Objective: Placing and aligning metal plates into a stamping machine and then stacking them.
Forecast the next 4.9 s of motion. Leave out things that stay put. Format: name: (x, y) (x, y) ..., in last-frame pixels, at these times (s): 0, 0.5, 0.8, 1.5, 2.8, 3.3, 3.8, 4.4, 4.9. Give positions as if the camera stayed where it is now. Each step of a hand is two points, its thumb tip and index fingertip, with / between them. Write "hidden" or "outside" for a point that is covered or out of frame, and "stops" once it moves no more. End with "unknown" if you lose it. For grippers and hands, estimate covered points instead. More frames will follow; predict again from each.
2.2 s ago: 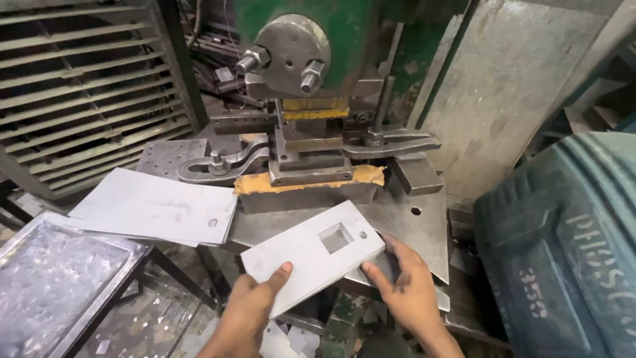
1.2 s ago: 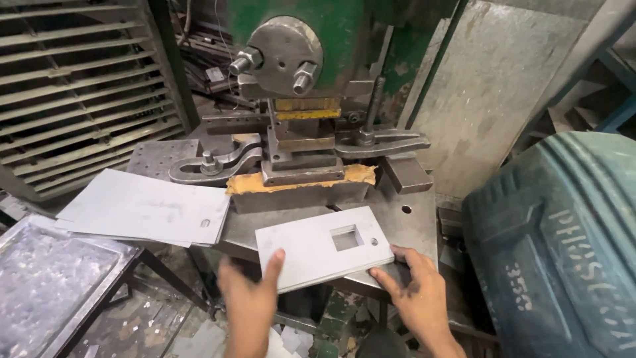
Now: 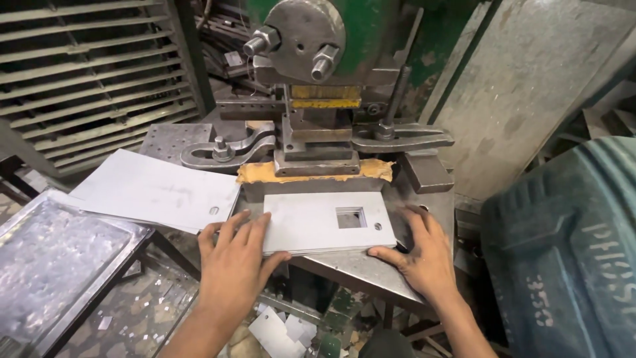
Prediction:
stack of grey plates with square cutout: (328, 222) (329, 224) (327, 227) (324, 224) (313, 245) (313, 279) (334, 211) (342, 225) (326, 284)
left hand: (289, 256)/(265, 212) (291, 258)/(251, 211) (279, 265)/(245, 233) (283, 273)/(250, 229) (258, 250)/(263, 254) (269, 284)/(277, 287) (293, 222)/(284, 213) (302, 227)/(273, 186) (248, 291)/(254, 277)
right hand: (369, 253)/(401, 209) (373, 253)/(395, 215) (385, 252)/(397, 223) (377, 263)/(393, 224) (379, 248)/(389, 224) (359, 235)/(368, 210) (405, 206)/(406, 187) (398, 225)/(401, 193) (396, 263)/(393, 250)

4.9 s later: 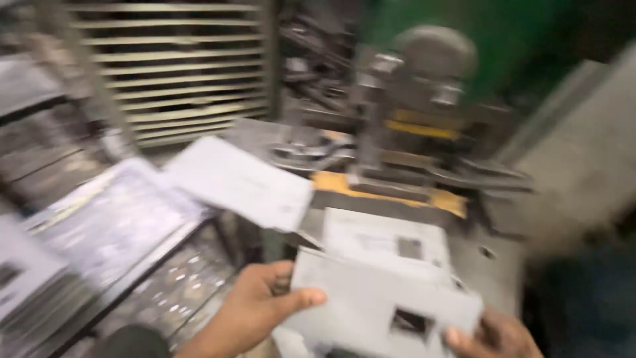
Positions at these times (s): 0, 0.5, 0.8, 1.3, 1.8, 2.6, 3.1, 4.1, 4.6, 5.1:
stack of grey plates with square cutout: (378, 310) (201, 302) (75, 240) (64, 245) (68, 256) (38, 262) (50, 255) (56, 256) (39, 250) (39, 250)
left hand: (319, 295)/(321, 283) (147, 268)/(148, 266) outside (17, 241)/(5, 248) outside outside/(8, 239) outside (10, 195)/(15, 219) (134, 257)/(117, 255) (110, 265)/(102, 264)
right hand: (453, 310)/(449, 295) (257, 292)/(255, 284) (108, 250)/(115, 247) (93, 254)/(103, 269) (39, 175)/(73, 198) (53, 201)/(46, 232) (139, 206)/(150, 219) (92, 218)/(64, 254) (202, 267)/(215, 255) unknown

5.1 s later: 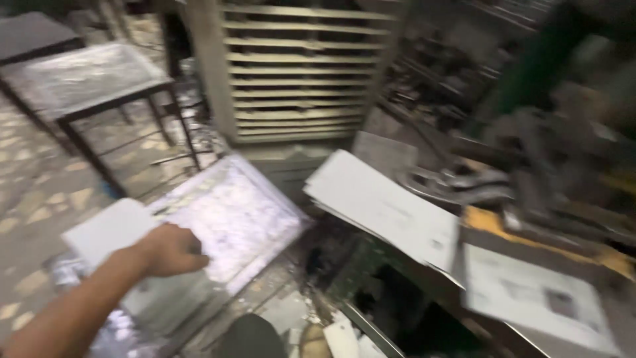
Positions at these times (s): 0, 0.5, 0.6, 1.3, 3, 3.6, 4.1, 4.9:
stack of grey plates with square cutout: (537, 300) (537, 300) (537, 300) (538, 312) (589, 332) outside (332, 302) (156, 239)
left hand: (203, 265)/(192, 262) (285, 295)/(286, 281) (362, 320)/(360, 300) (465, 286)/(449, 277) (523, 305)/(511, 264) (504, 348)/(480, 327) (265, 260)/(265, 253) (121, 216)/(94, 213)

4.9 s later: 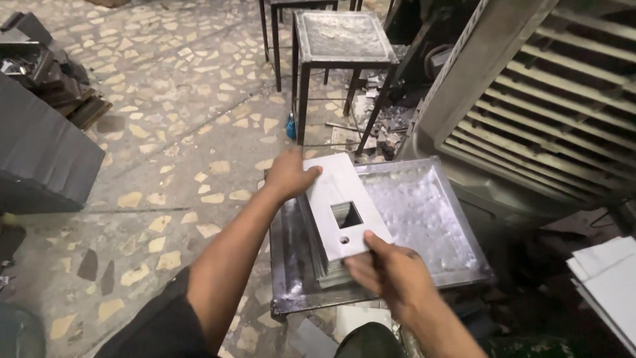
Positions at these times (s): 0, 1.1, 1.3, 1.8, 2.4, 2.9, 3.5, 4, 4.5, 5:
thin stack of grey plates with square cutout: outside outside outside outside outside outside (404, 307) (334, 196) (346, 193) (353, 195)
left hand: (320, 169)/(301, 154) (310, 160)/(309, 171) (410, 192)/(393, 170) outside outside outside (385, 289)/(378, 287) (333, 199)/(290, 175) (314, 135)/(299, 153) (354, 138)/(332, 151)
right hand: (368, 234)/(358, 243) (446, 316)/(438, 300) outside outside outside outside (425, 294)/(420, 280) (357, 200)/(365, 187) (368, 174)/(360, 164) (381, 256)/(369, 248)

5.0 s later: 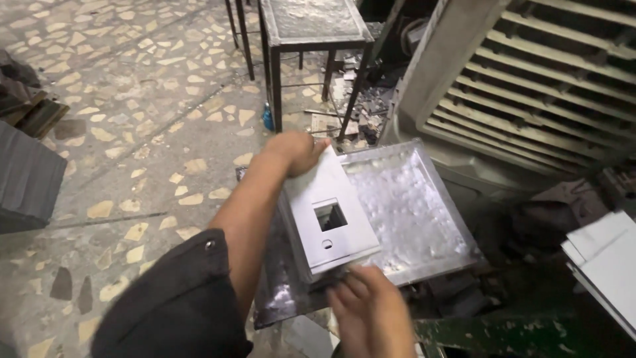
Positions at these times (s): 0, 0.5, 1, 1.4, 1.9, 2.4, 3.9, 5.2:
thin stack of grey plates with square cutout: (326, 209) (332, 208) (352, 225) (352, 225) (352, 225) hidden hidden hidden
grey metal plate with round hole: (608, 264) (608, 264) (608, 264) (608, 264) outside outside outside outside
left hand: (329, 138)/(307, 151) (309, 143)/(297, 155) (334, 152)/(322, 133) (512, 223)/(460, 224) (497, 252)/(487, 251) (513, 264)/(491, 259) outside outside
right hand: (361, 269)/(349, 259) (329, 284)/(330, 289) (290, 291)/(290, 288) outside outside outside outside outside

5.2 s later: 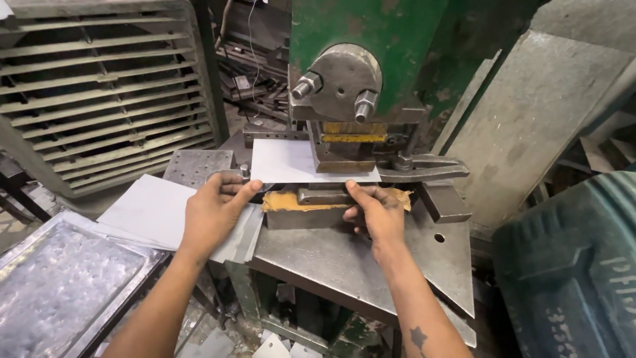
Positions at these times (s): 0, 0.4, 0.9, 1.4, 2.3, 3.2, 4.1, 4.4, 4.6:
grey metal plate with round hole: (314, 162) (314, 162) (316, 163) (317, 162) (319, 165) (350, 252) stops
grey metal plate with round hole: (174, 216) (174, 216) (174, 216) (174, 216) (174, 216) (168, 216) (308, 200) (304, 167) (304, 166)
left hand: (259, 185)/(239, 185) (258, 184)/(246, 187) (256, 183)/(250, 188) (257, 181)/(250, 188) (258, 183)/(266, 185) (119, 208)/(105, 213) (245, 193)/(256, 194) (250, 181)/(254, 175) (260, 179)/(243, 169)
right hand: (351, 184)/(352, 195) (351, 184)/(351, 195) (352, 185)/(353, 197) (354, 184)/(354, 196) (358, 183)/(354, 190) (370, 263)/(364, 278) (349, 217)/(343, 216) (343, 177)/(340, 187) (341, 178)/(339, 188)

